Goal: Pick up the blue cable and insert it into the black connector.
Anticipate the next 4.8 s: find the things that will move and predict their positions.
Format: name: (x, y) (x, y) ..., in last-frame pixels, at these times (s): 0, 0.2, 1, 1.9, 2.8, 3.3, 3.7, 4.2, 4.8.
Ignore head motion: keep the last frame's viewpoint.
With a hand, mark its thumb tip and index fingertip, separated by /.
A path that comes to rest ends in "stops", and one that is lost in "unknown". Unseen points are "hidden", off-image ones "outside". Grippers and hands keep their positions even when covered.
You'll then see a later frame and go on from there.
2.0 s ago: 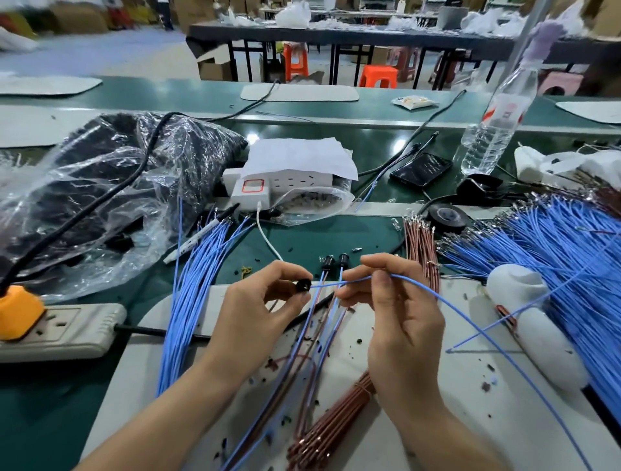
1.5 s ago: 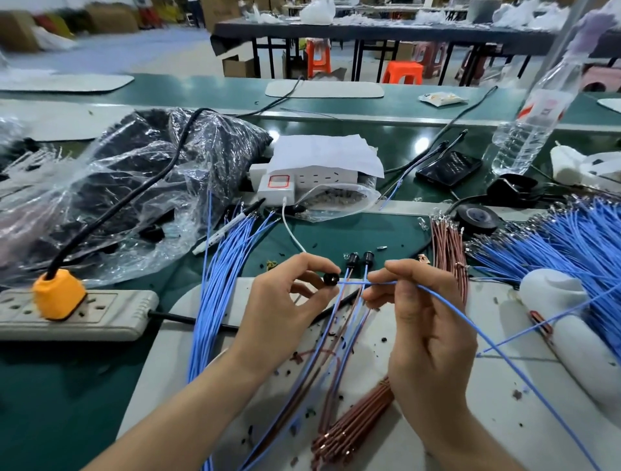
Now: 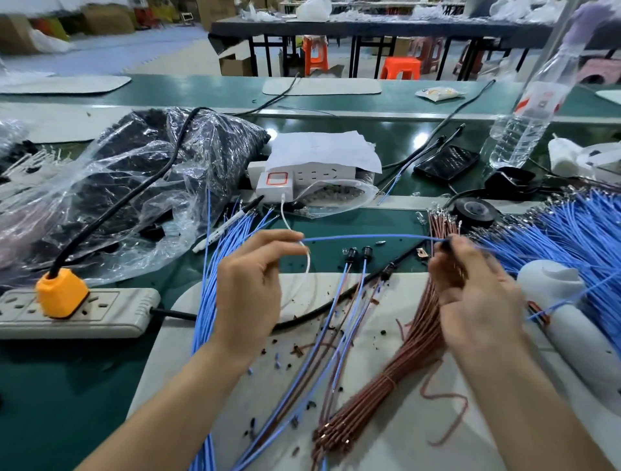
blue cable: (417, 237) (390, 227) (274, 249) (274, 249) (274, 252) (275, 252) (272, 250) (258, 245) (261, 247)
black connector: (446, 246) (501, 248) (351, 288) (356, 288) (355, 292) (356, 296) (360, 284) (332, 269) (337, 273)
left hand: (276, 253)/(306, 252) (261, 235)/(261, 217) (344, 290)/(357, 267) (345, 292)/(352, 278) (346, 294)/(350, 284) (348, 296)/(355, 294) (350, 292)/(357, 273) (342, 279)/(336, 264) (346, 283)/(346, 267)
right hand: (451, 237)/(457, 237) (510, 235)/(514, 244) (344, 290)/(351, 278) (342, 291)/(355, 286) (339, 292)/(354, 291) (343, 294)/(358, 292) (346, 288)/(363, 277) (425, 277)/(435, 286) (441, 261)/(443, 265)

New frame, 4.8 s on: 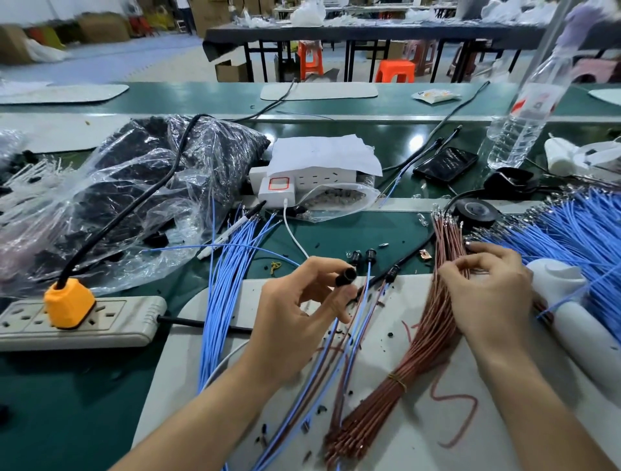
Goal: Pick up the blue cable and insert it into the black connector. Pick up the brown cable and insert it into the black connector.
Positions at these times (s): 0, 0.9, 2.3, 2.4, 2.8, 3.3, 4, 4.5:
blue cable: (270, 253) (243, 239) (258, 236) (260, 236) (250, 245) (235, 254) (230, 256) (226, 261)
black connector: (345, 277) (302, 245) (345, 287) (347, 288) (353, 297) stops
brown cable: hidden (286, 255) (495, 260) (494, 277) (501, 280) (514, 265) (514, 265) (482, 305)
left hand: (354, 286)/(354, 271) (312, 255)/(318, 243) (340, 294)/(355, 278) (342, 296)/(358, 280) (353, 302)/(369, 281) (357, 304)/(369, 281) (357, 299)/(370, 274) (362, 302)/(369, 281)
right hand: (446, 262)/(448, 266) (352, 328)/(355, 336) (432, 257)/(402, 255) (420, 258)/(394, 255) (419, 259)/(392, 259) (426, 256)/(397, 260) (428, 256)/(402, 266) (360, 283)/(346, 259)

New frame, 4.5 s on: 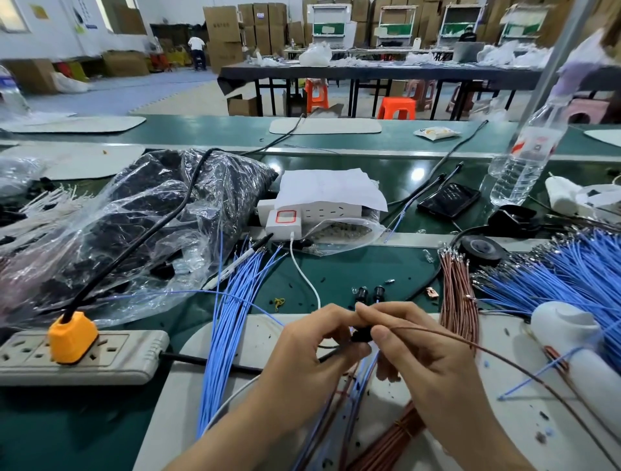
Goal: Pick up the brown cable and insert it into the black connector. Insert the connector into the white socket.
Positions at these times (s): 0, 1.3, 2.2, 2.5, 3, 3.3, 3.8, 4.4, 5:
blue cable: (233, 298) (231, 307) (248, 314) (249, 309) (250, 311) (243, 309) (207, 298) (208, 298) (236, 300)
black connector: (362, 334) (335, 302) (366, 335) (367, 339) (366, 339) (362, 335) (316, 290) (317, 289) (353, 321)
brown cable: (495, 356) (356, 367) (349, 430) (349, 428) (348, 431) (349, 430) (329, 393) (328, 393) (345, 400)
left hand: (369, 344)/(377, 322) (340, 312)/(352, 290) (374, 343)/(373, 322) (374, 346)/(370, 329) (372, 345)/(369, 327) (368, 342)/(369, 324) (327, 296)/(321, 289) (327, 297)/(323, 289) (356, 333)/(360, 314)
right hand: (369, 326)/(354, 301) (326, 385)/(301, 401) (350, 354)/(356, 347) (353, 355)/(367, 350) (351, 356)/(361, 353) (353, 354)/(361, 355) (321, 233)/(317, 231) (321, 243)/(313, 238) (384, 308)/(368, 293)

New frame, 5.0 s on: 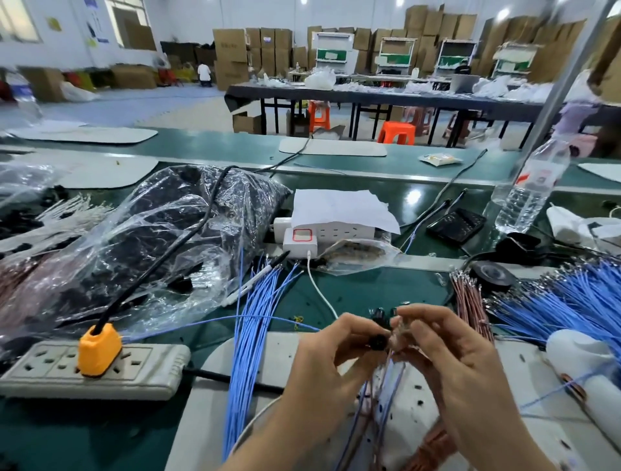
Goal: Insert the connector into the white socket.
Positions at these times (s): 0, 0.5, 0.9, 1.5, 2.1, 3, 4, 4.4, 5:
blue cable: (262, 317) (270, 320) (270, 321) (280, 320) (282, 324) (280, 323) (285, 319) (284, 317) (271, 334)
black connector: (377, 342) (383, 347) (379, 342) (388, 341) (392, 347) (392, 348) (376, 345) (373, 348) (383, 368)
brown cable: (372, 422) (374, 451) (372, 449) (377, 445) (379, 448) (374, 450) (375, 452) (357, 449) (328, 460)
small clear plastic insert: (398, 338) (402, 345) (393, 347) hidden hidden hidden (390, 348) (398, 344) (399, 358)
left hand: (380, 354)/(385, 335) (386, 355)/(391, 333) (383, 352)/(389, 328) (380, 346)/(386, 323) (383, 349)/(388, 341) (376, 350)/(387, 345) (389, 355)/(391, 312) (387, 360)/(393, 328) (395, 380)/(395, 370)
right hand: (412, 330)/(396, 315) (411, 338)/(400, 329) (377, 356)/(380, 338) (383, 351)/(387, 331) (389, 356)/(392, 332) (383, 357)/(388, 338) (390, 354)/(388, 329) (392, 347)/(398, 330) (395, 361)/(390, 343)

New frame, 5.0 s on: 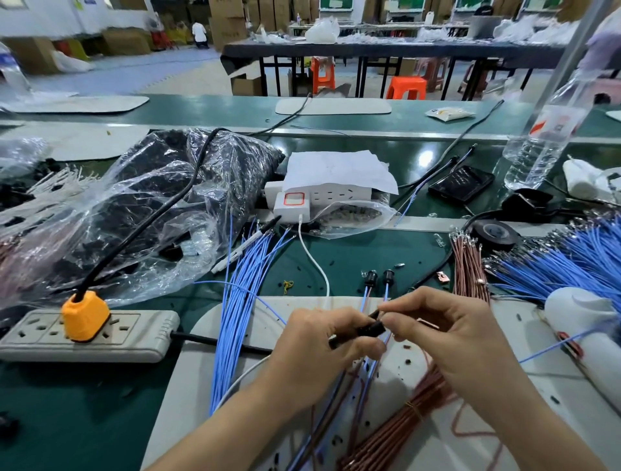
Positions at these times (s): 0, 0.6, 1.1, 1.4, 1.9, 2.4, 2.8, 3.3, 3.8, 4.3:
blue cable: (257, 298) (255, 299) (255, 299) (256, 301) (265, 286) (259, 302) (256, 302) (257, 305) (257, 308) (270, 278)
black connector: (372, 329) (371, 328) (373, 331) (370, 326) (360, 312) (372, 328) (371, 326) (372, 332) (373, 338) (354, 303)
brown cable: (313, 416) (318, 416) (316, 416) (316, 415) (329, 404) (311, 416) (313, 412) (311, 417) (306, 422) (318, 408)
small clear plastic insert: (384, 320) (386, 321) (387, 326) (384, 320) (384, 307) (386, 325) (385, 322) (387, 327) (387, 332) (393, 297)
left hand: (384, 341)/(384, 331) (382, 343)/(383, 329) (384, 345)/(384, 331) (381, 339)/(380, 330) (367, 316)/(378, 301) (375, 334)/(382, 317) (377, 335)/(381, 321) (377, 342)/(381, 325) (383, 345)/(383, 330) (350, 303)/(364, 293)
right hand: (381, 322)/(376, 305) (390, 324)/(387, 323) (391, 329)/(390, 324) (392, 321)/(393, 321) (395, 315)/(382, 304) (383, 313)/(383, 316) (384, 316)/(387, 324) (387, 318)/(393, 329) (387, 328)/(392, 334) (406, 302)/(400, 293)

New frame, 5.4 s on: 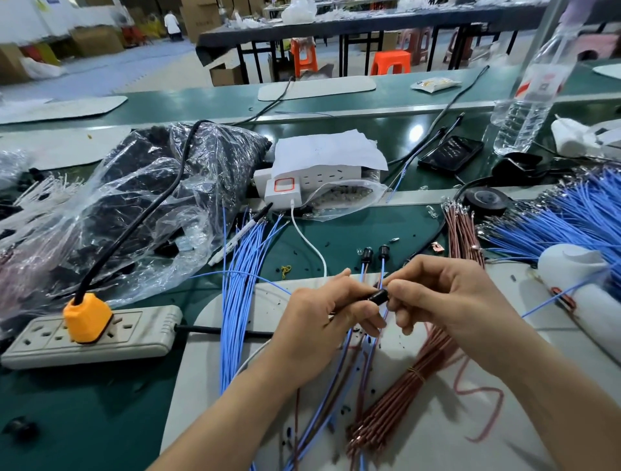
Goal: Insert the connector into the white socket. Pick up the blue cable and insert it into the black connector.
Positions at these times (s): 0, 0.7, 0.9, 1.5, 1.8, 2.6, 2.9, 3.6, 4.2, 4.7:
blue cable: (264, 280) (266, 284) (267, 284) (350, 291) (296, 383) (296, 383) (296, 383) (296, 383) hidden hidden
black connector: (378, 297) (378, 302) (380, 302) (515, 239) (383, 244) stops
brown cable: (297, 398) (299, 399) (297, 396) (336, 296) (308, 378) (308, 378) (308, 378) (308, 378) hidden hidden
black connector: hidden hidden hidden hidden hidden hidden hidden hidden (452, 167) (316, 340)
blue cable: hidden hidden hidden hidden hidden hidden hidden hidden (418, 248) (387, 282)
left hand: (372, 299)/(377, 296) (379, 309)/(380, 307) (372, 302)/(377, 304) (336, 298)/(351, 300) (246, 284)/(264, 259) (169, 249)/(170, 241) (188, 223)/(197, 225) (266, 195)/(255, 207) (471, 159)/(474, 159) (339, 326)/(337, 339)
right hand: (390, 290)/(386, 293) (387, 307)/(389, 305) (385, 305)/(382, 303) (505, 221)/(507, 227) (421, 253)/(430, 226) (417, 263)/(416, 236) (411, 263)/(412, 237) (409, 262)/(406, 247) (367, 289)/(352, 305) (404, 255)/(391, 270)

